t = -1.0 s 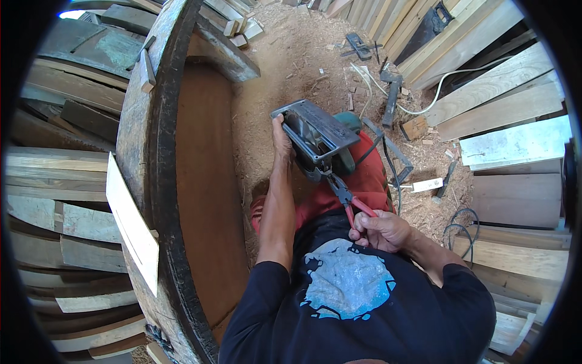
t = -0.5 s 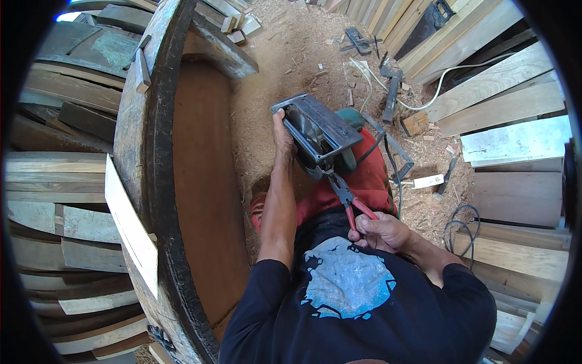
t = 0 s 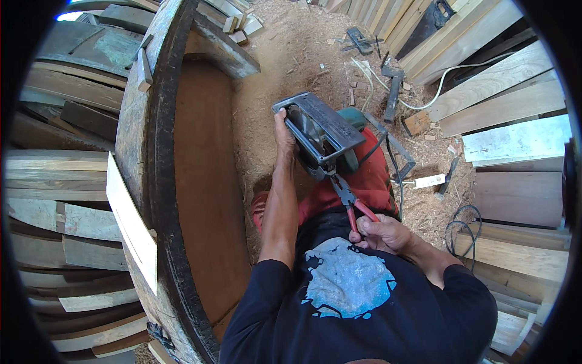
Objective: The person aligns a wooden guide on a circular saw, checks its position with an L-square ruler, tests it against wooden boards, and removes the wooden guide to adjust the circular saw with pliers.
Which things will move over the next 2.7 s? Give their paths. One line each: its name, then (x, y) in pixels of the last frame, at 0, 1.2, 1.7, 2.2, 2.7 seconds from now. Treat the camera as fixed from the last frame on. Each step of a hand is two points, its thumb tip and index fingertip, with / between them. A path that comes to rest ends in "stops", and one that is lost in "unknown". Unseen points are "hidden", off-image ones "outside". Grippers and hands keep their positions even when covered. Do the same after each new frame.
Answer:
red-handled pliers: (349, 199) (364, 189) (365, 188) (366, 189) (364, 193)
right hand: (365, 222)/(363, 230) (380, 219)/(375, 217) (381, 218)/(376, 215) (377, 214)/(374, 204) (369, 219)/(367, 210)

